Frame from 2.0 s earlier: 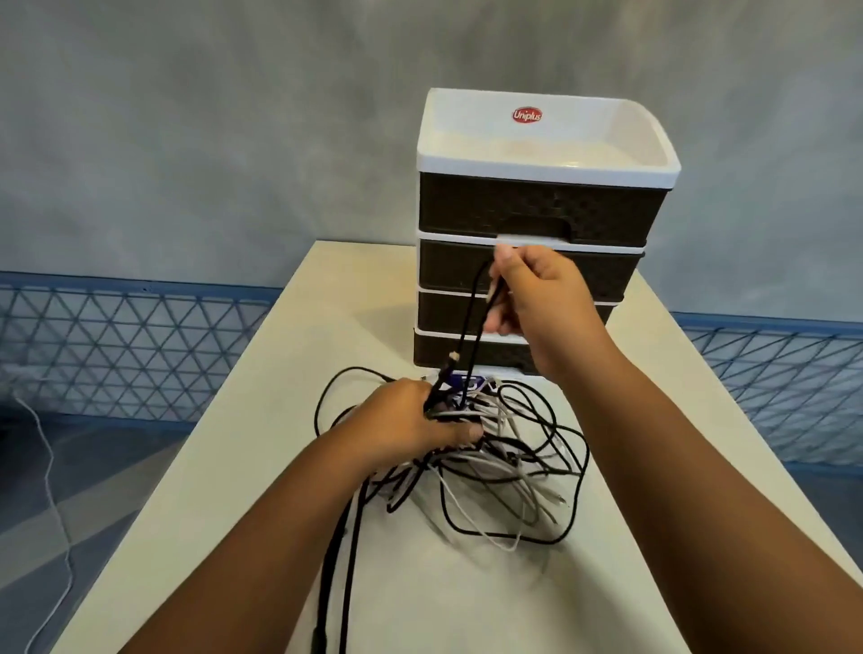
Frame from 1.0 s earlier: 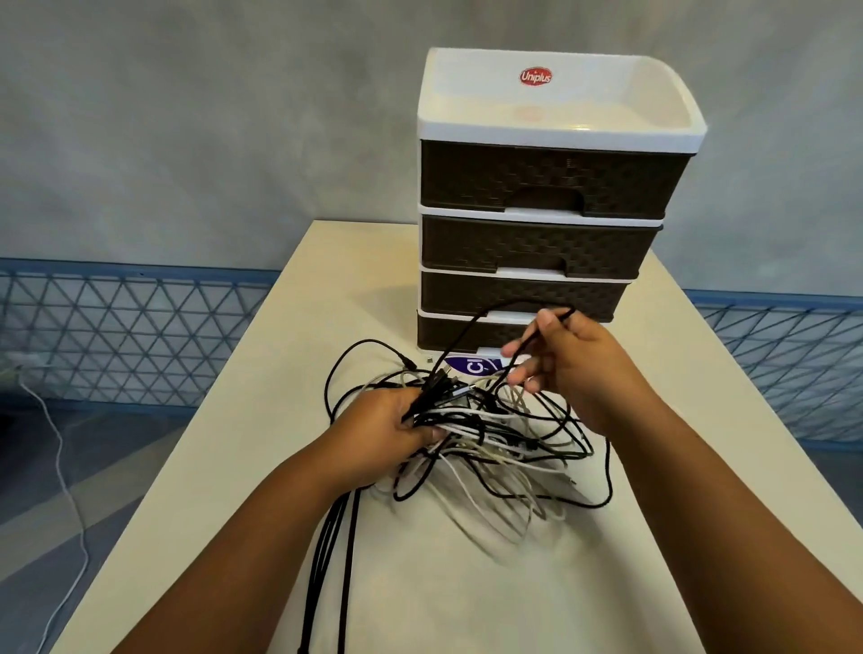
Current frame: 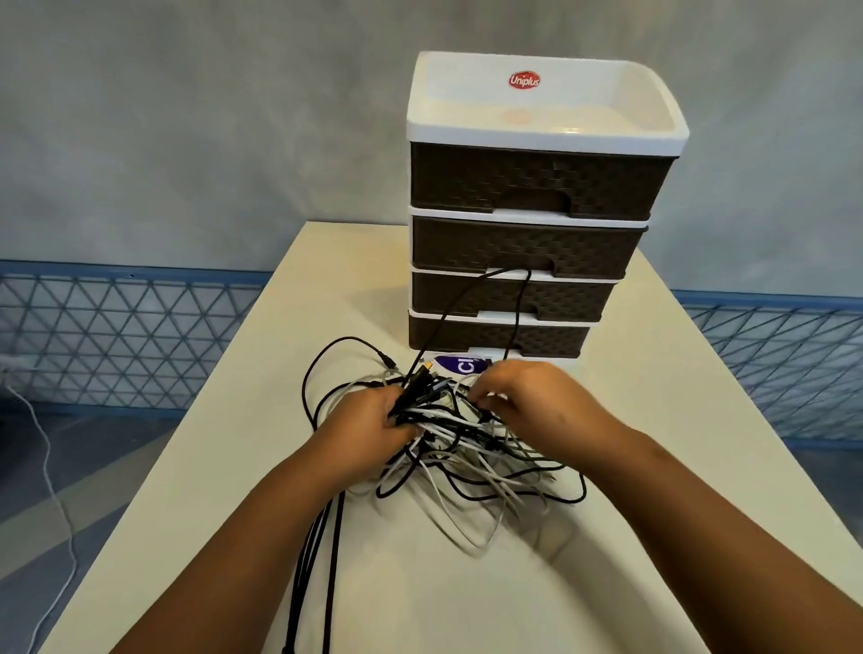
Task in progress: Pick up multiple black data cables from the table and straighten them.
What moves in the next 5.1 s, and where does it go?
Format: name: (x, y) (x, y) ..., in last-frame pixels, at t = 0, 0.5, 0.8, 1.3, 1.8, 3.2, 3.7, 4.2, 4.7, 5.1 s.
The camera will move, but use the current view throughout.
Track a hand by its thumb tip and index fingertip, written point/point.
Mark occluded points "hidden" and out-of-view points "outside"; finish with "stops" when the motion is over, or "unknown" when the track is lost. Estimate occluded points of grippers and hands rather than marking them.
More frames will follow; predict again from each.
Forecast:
bundle of black data cables: (353, 465) (348, 470) (347, 465) (346, 475) (348, 478) (348, 482) outside outside outside outside
black braided cable with silver plug: (519, 290) (528, 295) (528, 307) (586, 365) (543, 333) outside outside outside hidden hidden
left hand: (418, 423)/(419, 405) (418, 426)/(422, 408) (418, 418)/(417, 398) (414, 432)/(419, 409) (413, 435)/(415, 411) (410, 307)/(426, 360) (768, 450)/(764, 620) unknown
right hand: (484, 399)/(464, 397) (481, 399)/(478, 403) (524, 310)/(522, 318) (597, 368)/(598, 351) (495, 426)/(483, 417) outside outside outside outside outside

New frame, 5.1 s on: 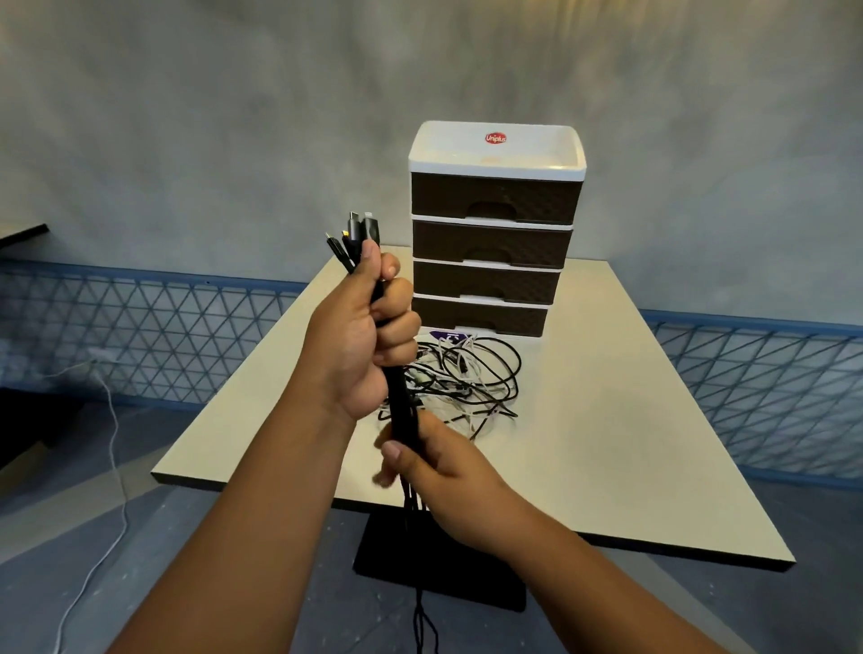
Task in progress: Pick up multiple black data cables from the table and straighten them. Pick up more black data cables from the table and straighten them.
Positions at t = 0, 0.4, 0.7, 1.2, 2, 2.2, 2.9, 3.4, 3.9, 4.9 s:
bundle of black data cables: (396, 380) (322, 337) (298, 323) (296, 324) (290, 327) (297, 324) (322, 304) (339, 308) (337, 305) (291, 303)
tangle of black and white cables: (461, 380) (461, 380) (461, 380) (461, 380) (439, 386) (448, 370) (450, 396) stops
black data cable with gold plug: (354, 304) (354, 304) (354, 304) (363, 307) (385, 277) (415, 233) (339, 321) (358, 320) (384, 288) (319, 406)
left hand: (370, 244)/(392, 279) (295, 232)/(309, 255) (288, 238)/(296, 255) (296, 252)/(301, 268) (299, 256)/(298, 272) (309, 253)/(308, 268) (324, 215)/(351, 237) (367, 241)/(369, 261) (332, 214)/(357, 253) (267, 218)/(275, 236)
right hand: (381, 447)/(379, 445) (350, 428)/(353, 406) (362, 364)/(356, 362) (333, 410)/(326, 393) (382, 275)/(373, 279) (391, 199)/(382, 201) (329, 318)/(336, 322) (407, 216)/(379, 237) (364, 236)/(356, 257) (368, 398)/(336, 385)

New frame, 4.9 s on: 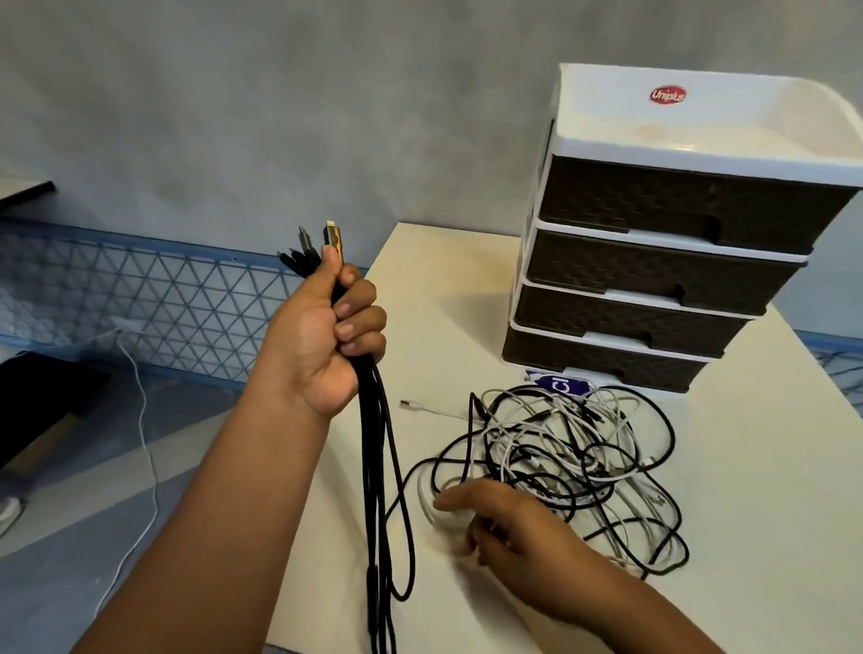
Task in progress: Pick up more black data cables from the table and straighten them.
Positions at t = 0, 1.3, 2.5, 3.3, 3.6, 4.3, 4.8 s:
bundle of black data cables: (371, 391) (408, 412) outside outside outside outside outside
black data cable with gold plug: (405, 539) (429, 177) outside outside outside hidden hidden
left hand: (333, 242)/(348, 279) (467, 282)/(472, 322) (788, 520)/(782, 600) outside unknown
right hand: (480, 530)/(430, 504) (524, 231)/(520, 201) outside outside outside outside outside

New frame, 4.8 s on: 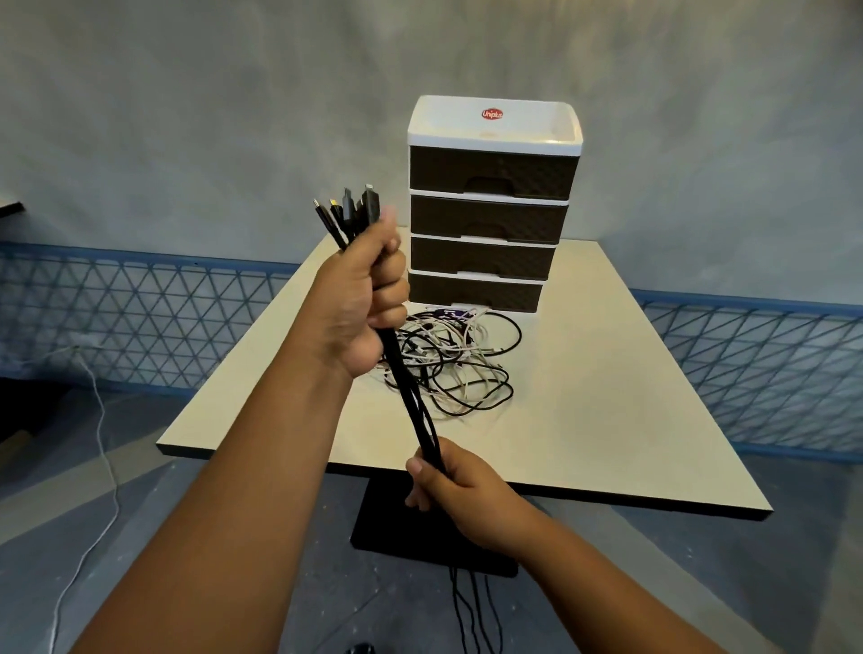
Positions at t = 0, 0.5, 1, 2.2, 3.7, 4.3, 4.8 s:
bundle of black data cables: (394, 353) (344, 301) (326, 293) (339, 322) (324, 335) (310, 333) (313, 345)
tangle of black and white cables: (452, 360) (452, 360) (433, 361) (420, 364) (419, 367) (413, 373) (412, 368)
thick black data cable: hidden hidden (394, 269) (370, 310) (376, 299) stops
left hand: (390, 212)/(390, 251) (347, 204)/(334, 232) (343, 218)/(328, 234) (372, 274)/(361, 276) (351, 276)/(350, 282) (346, 282)/(368, 283) (360, 297)/(362, 296)
right hand: (407, 461)/(415, 481) (415, 338)/(412, 333) (416, 267)/(414, 277) (405, 294)/(400, 309) (396, 292)/(400, 294) (348, 292)/(368, 308) (366, 273)/(360, 290)

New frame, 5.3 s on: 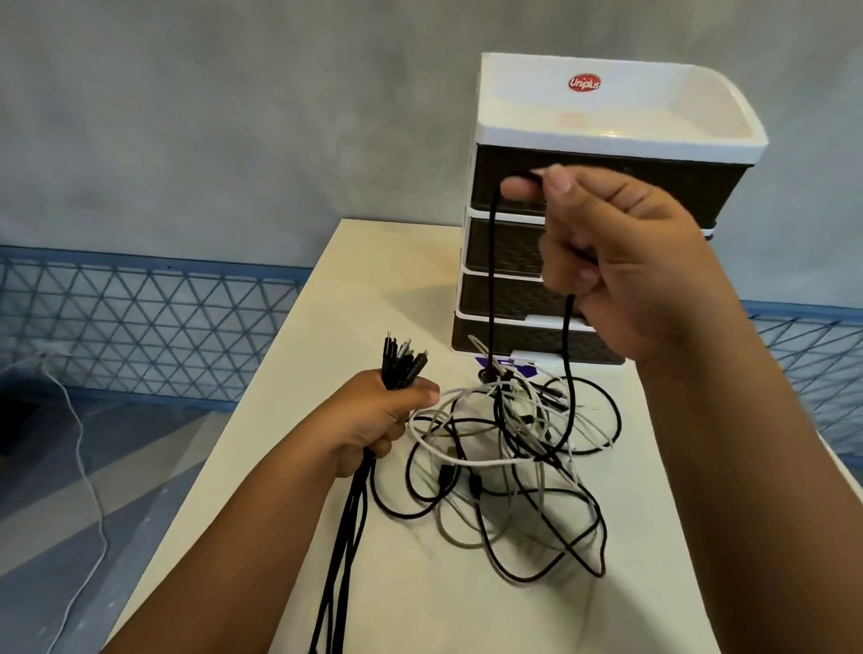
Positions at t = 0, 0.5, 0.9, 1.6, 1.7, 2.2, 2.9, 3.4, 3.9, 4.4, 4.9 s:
bundle of black data cables: (360, 483) (366, 486) (370, 491) (393, 489) (400, 492) (381, 495) (382, 502) (378, 503) (387, 496) (385, 500) (377, 464)
tangle of black and white cables: (499, 452) (535, 460) (519, 458) (520, 477) (539, 484) (526, 462) (527, 467) (524, 472) (544, 512) stops
thick black data cable: (502, 189) (584, 133) (550, 319) (555, 318) (550, 320) (735, 365) (564, 398) (470, 291) (458, 289) (500, 387) (424, 322)
left hand: (434, 396)/(436, 394) (424, 397)/(412, 402) (425, 402)/(409, 406) (477, 384)/(464, 403) (486, 384)/(474, 403) (450, 386)/(437, 408) (457, 413)/(439, 425) (452, 403)/(439, 422) (476, 373)/(458, 409) (454, 403)/(457, 420) (406, 331)/(417, 346)
right hand: (547, 180)/(519, 192) (645, 128)/(614, 140) (615, 352)/(618, 330) (509, 412)/(511, 414) (511, 390)/(508, 397) (778, 249)/(766, 260) (549, 395)/(547, 388) (496, 296)/(477, 315) (507, 301)/(457, 309) (510, 309)/(471, 362) (435, 413)/(444, 417)

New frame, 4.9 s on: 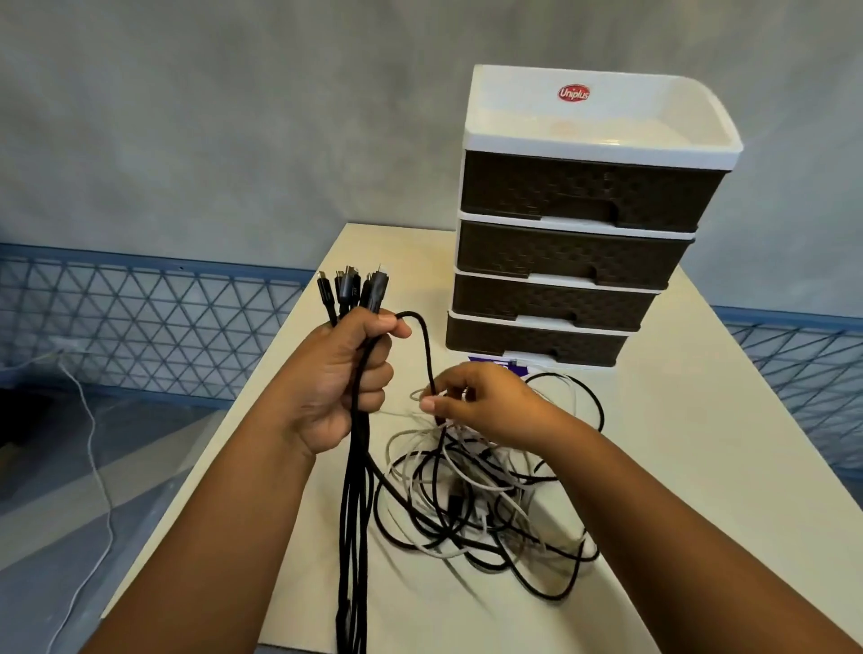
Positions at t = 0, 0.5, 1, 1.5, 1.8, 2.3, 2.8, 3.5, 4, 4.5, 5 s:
bundle of black data cables: (359, 445) (364, 464) (374, 456) (352, 436) (361, 447) (381, 440) (380, 427) (354, 427) (378, 437) (417, 465) (433, 467)
thick black data cable: (411, 317) (526, 219) (539, 321) (358, 516) (374, 540) (454, 397) (406, 407) (454, 522) (489, 562) (511, 585) (514, 583)
thin black data cable: hidden hidden hidden hidden hidden hidden hidden (554, 486) (581, 478) (593, 131) (640, 45)
left hand: (391, 322)/(399, 336) (394, 310)/(431, 357) (393, 340)/(392, 353) (361, 319)/(366, 339) (399, 338)/(403, 357) (387, 276)/(425, 330) (372, 291)/(372, 335) (336, 287)/(339, 330) (370, 294)/(369, 338) (483, 343)/(487, 350) (479, 326)/(486, 351)
right hand: (420, 403)/(429, 408) (483, 233)/(460, 251) (470, 368)/(439, 334) (458, 424)/(436, 405) (456, 279)/(408, 315) (421, 346)/(415, 358) (403, 408)/(401, 460) (548, 544)/(560, 531) (565, 448)/(557, 447) (615, 146)/(622, 154) (694, 63)/(688, 72)

